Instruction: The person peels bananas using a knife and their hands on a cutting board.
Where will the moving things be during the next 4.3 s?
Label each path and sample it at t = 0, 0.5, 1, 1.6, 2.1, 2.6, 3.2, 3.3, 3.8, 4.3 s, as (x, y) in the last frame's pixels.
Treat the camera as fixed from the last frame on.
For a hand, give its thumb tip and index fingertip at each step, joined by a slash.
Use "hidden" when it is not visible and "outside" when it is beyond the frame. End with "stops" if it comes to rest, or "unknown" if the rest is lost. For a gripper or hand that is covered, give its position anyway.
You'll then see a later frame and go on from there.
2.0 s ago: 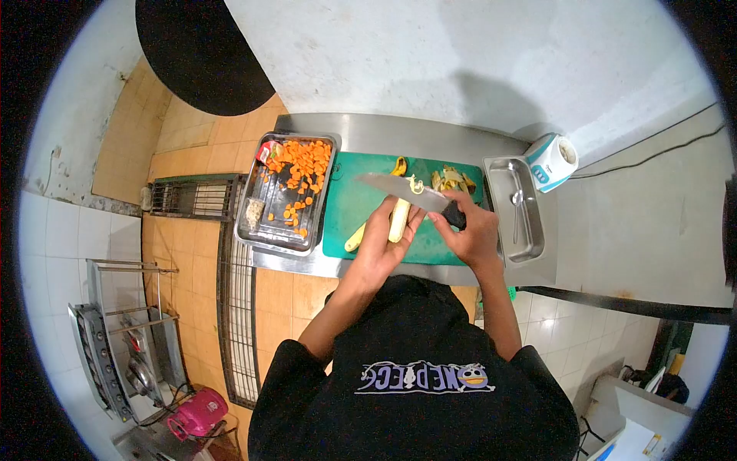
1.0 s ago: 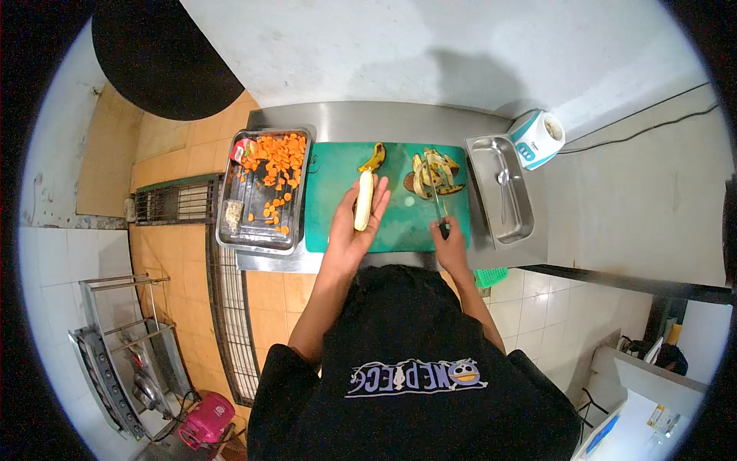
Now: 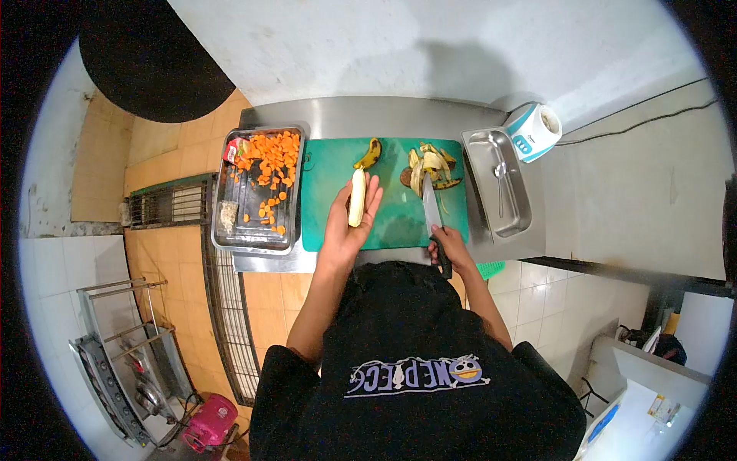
large knife with black handle: (434, 220) (447, 222) (434, 186) (453, 210) (457, 190) (442, 175) (431, 176) (431, 180) (435, 196) (431, 206)
peeled banana: (357, 197) (365, 198) (353, 196) (362, 198) (380, 207) (384, 216) (375, 204) (374, 204) (379, 208) (377, 210)
left hand: (351, 182)/(361, 175) (358, 184)/(368, 177) (346, 181)/(356, 173) (354, 181)/(366, 174) (380, 194)/(392, 173) (394, 215)/(406, 183) (391, 209)/(389, 181) (390, 209)/(390, 181) (385, 214)/(391, 192) (371, 221)/(375, 199)
right hand: (434, 225)/(432, 236) (454, 229)/(448, 227) (437, 195)/(442, 190) (456, 228)/(461, 220) (450, 210)/(452, 208) (415, 219)/(418, 205) (418, 205)/(414, 199) (419, 207)/(416, 202) (425, 214)/(423, 214) (425, 219)/(426, 227)

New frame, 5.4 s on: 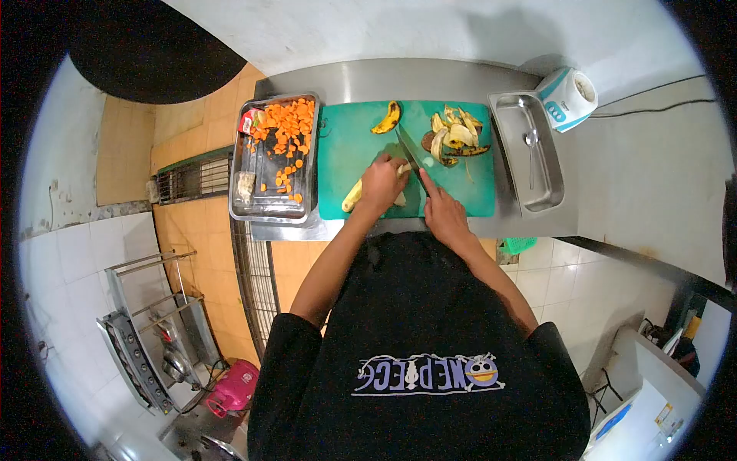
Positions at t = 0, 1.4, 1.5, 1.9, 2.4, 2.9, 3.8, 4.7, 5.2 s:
large knife with black handle: (417, 167) (447, 183) (457, 180) (481, 198) (480, 207) (479, 200) (451, 200) (410, 183) (418, 183)
peeled banana: (398, 180) (399, 184) (399, 184) (399, 184) (399, 184) (399, 184) (392, 174) (340, 155) (338, 160)
left hand: (408, 174)/(403, 163) (439, 165)/(434, 140) (451, 158)/(446, 132) (458, 122)/(453, 109) (453, 130)/(452, 120) (462, 141)/(458, 135) (393, 183)/(386, 166) (343, 155)/(347, 144) (358, 147)/(350, 126)
right hand: (430, 202)/(425, 170) (461, 212)/(457, 178) (469, 211)/(469, 175) (491, 230)/(502, 202) (491, 228)/(492, 211) (493, 224)/(492, 207) (470, 224)/(467, 207) (426, 210)/(426, 190) (432, 215)/(434, 197)

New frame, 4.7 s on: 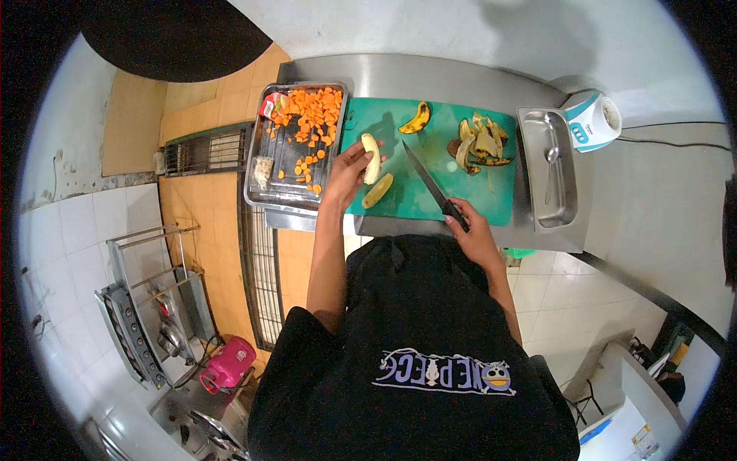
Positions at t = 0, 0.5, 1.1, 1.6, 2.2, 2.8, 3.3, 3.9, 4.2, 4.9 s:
large knife with black handle: (435, 189) (443, 190) (478, 196) (500, 158) (479, 156) (466, 160) (466, 156) (467, 151) (479, 145) (461, 162)
yellow banana with brown-spotted skin: (418, 119) (418, 119) (443, 130) (451, 179) (441, 190) (439, 191) (434, 184) (434, 179) (434, 184) (433, 185)
left hand: (371, 154)/(376, 142) (386, 147)/(380, 125) (441, 139)/(445, 128) (443, 166)/(466, 148) (442, 163)/(456, 158) (440, 156)/(452, 155) (448, 155)/(450, 148) (455, 158)/(455, 149) (458, 172)/(457, 160) (432, 150)/(439, 159)
right hand: (447, 218)/(450, 198) (453, 223)/(456, 205) (492, 219)/(483, 204) (513, 191)/(481, 184) (478, 204)/(480, 174) (470, 209)/(466, 204) (465, 210)/(469, 204) (466, 206)/(469, 197) (478, 199)/(475, 191) (471, 206)/(459, 165)

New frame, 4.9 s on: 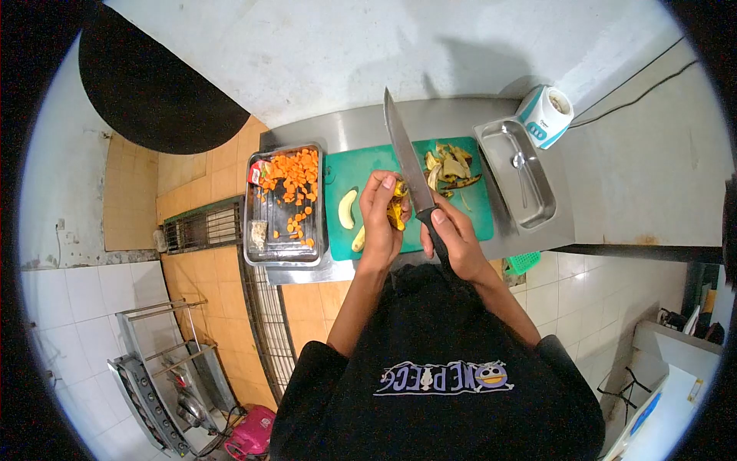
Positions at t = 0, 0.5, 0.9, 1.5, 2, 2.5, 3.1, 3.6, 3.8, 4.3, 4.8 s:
large knife with black handle: (415, 179) (416, 190) (419, 186) (412, 190) (420, 180) (412, 181) (408, 182) (416, 180) (412, 182) (401, 191) (398, 192)
yellow banana with brown-spotted skin: (397, 205) (398, 209) (395, 212) (389, 203) (390, 210) (386, 200) (382, 213) (387, 212) (387, 206) (380, 209) (377, 219)
left hand: (389, 175)/(398, 182) (395, 186)/(397, 189) (394, 195)/(397, 194) (395, 197)/(388, 190) (388, 192)/(393, 191) (393, 189)/(390, 188) (383, 193)/(386, 194) (386, 189)/(391, 193) (390, 191)/(390, 192) (382, 196)/(376, 192) (375, 199)/(373, 198)
right hand: (431, 212)/(416, 182) (432, 209)/(403, 194) (441, 208)/(410, 222) (430, 220)/(408, 196) (438, 205)/(425, 231) (429, 206)/(404, 197) (427, 203)/(421, 231) (434, 199)/(415, 219) (430, 203)/(406, 211) (417, 217)/(394, 202) (415, 216)/(390, 207)

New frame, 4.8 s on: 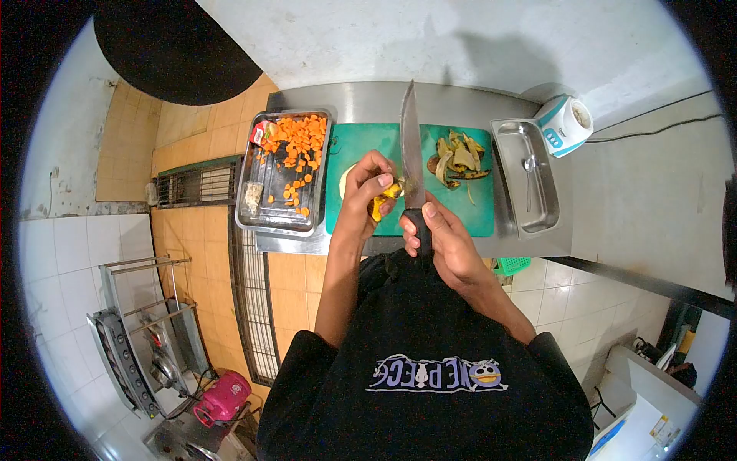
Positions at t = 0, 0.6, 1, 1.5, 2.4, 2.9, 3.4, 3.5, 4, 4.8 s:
large knife with black handle: (413, 173) (425, 170) (427, 164) (444, 168) (465, 212) (471, 216) (451, 201) (453, 200) (505, 194) (450, 159)
yellow banana with brown-spotted skin: (386, 198) (390, 193) (402, 183) (409, 185) (391, 173) (382, 168) (375, 178) (376, 178) (375, 176) (404, 194)
left hand: (387, 177)/(384, 175) (374, 173)/(392, 172) (399, 179)/(407, 163) (388, 166)/(414, 167) (408, 184)/(404, 163) (393, 174)/(395, 156) (395, 180)/(390, 159) (394, 181)/(391, 160) (389, 184)/(385, 163) (419, 208)/(419, 189)
right hand: (428, 202)/(401, 188) (439, 190)/(413, 200) (443, 187)/(420, 200) (461, 183)/(427, 200) (464, 217)/(463, 209) (471, 220)/(473, 215) (482, 221)/(489, 217) (484, 222)/(493, 217) (509, 202)/(513, 190) (429, 194)/(430, 203)

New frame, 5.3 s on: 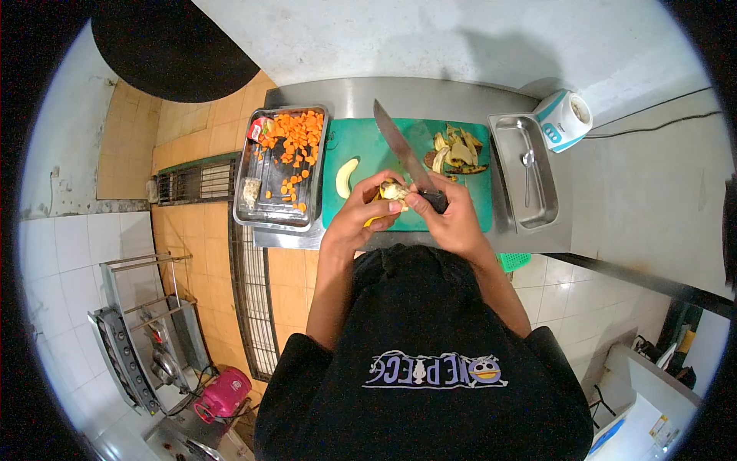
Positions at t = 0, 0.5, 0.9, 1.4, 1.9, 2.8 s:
large knife with black handle: (412, 164) (423, 161) (426, 161) (440, 153) (440, 156) (418, 164)
yellow banana with brown-spotted skin: (387, 199) (392, 196) (394, 203) (399, 190) (402, 187) (395, 180)
left hand: (398, 206)/(403, 190) (408, 208)/(405, 187) (408, 224)/(408, 189) (409, 197)/(403, 169) (407, 191)/(404, 167) (404, 187)/(393, 159)
right hand: (408, 197)/(413, 191) (412, 200)/(409, 195) (417, 200)/(420, 208) (420, 187)/(420, 197) (428, 185)/(421, 196) (438, 189)/(408, 174)

